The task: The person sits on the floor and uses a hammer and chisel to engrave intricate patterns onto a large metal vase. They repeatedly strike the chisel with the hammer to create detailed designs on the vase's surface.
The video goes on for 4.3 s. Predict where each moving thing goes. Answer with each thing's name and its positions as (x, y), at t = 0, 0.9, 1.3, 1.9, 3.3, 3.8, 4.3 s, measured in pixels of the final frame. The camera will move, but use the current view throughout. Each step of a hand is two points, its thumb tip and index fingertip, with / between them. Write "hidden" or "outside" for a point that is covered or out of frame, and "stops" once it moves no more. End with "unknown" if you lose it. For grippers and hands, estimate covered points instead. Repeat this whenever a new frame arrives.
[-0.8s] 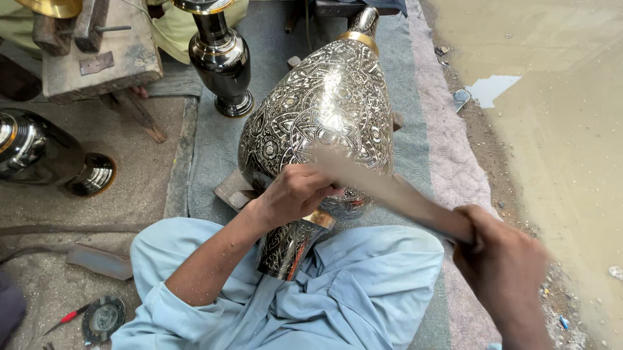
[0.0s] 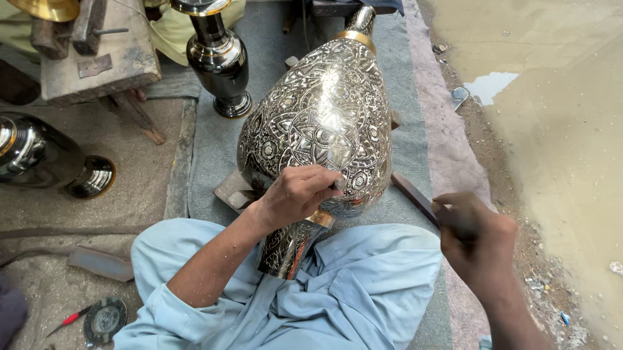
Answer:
flat wooden mallet stick: (459, 218) (598, 199) (484, 235) (498, 205) (418, 195) (374, 199) (355, 187)
small metal chisel: (337, 185) (325, 178) (339, 186) (337, 182) (344, 184) hidden hidden
left hand: (338, 192)/(335, 184) (338, 183)/(334, 177) (342, 194)/(339, 184) (344, 189)/(342, 173) (345, 192)/(342, 184) (340, 192)/(340, 185) (336, 198)/(337, 188)
right hand: (442, 224)/(442, 197) (520, 196)/(518, 197) (464, 219)/(470, 216) (451, 222)/(462, 221) (431, 218)/(430, 191) (443, 220)/(435, 202) (426, 207)/(413, 186)

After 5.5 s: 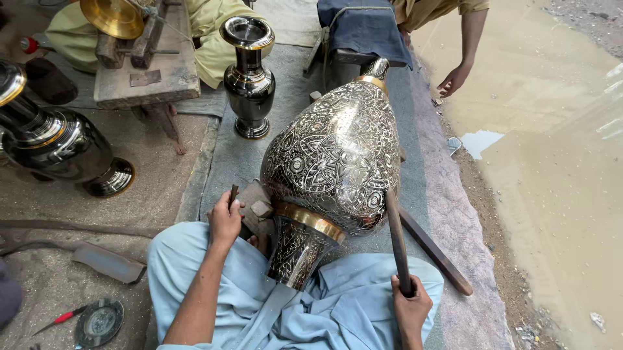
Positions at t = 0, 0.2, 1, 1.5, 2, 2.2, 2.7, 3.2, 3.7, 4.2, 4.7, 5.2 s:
flat wooden mallet stick: (398, 243) (398, 245) (452, 218) (411, 197) (519, 159) (376, 175) (451, 168) (412, 178) (388, 183) (370, 183) (430, 175) (375, 188)
small metal chisel: (233, 197) (232, 195) (312, 181) (343, 176) (344, 177) (343, 180) (343, 180) (343, 182) (344, 182) (343, 187) (346, 183) hidden
left hand: (236, 198)/(235, 188) (235, 197)/(232, 185) (327, 182)/(324, 173) (345, 190)/(345, 174) (346, 189)/(343, 174) (347, 189)/(341, 178) (346, 191)/(343, 177) (344, 192)/(342, 179) (346, 192)/(345, 179) (347, 194)/(346, 181) stops
right hand: (393, 275)/(399, 276) (393, 279)/(399, 280) (428, 250)/(430, 253) (447, 245)/(446, 219) (441, 182)/(443, 177) (455, 208)/(442, 192) (426, 192)/(429, 183) (435, 215)/(430, 197) (439, 226)/(435, 202) (441, 217)/(429, 201) (413, 204)/(414, 192) (444, 226)/(433, 203)

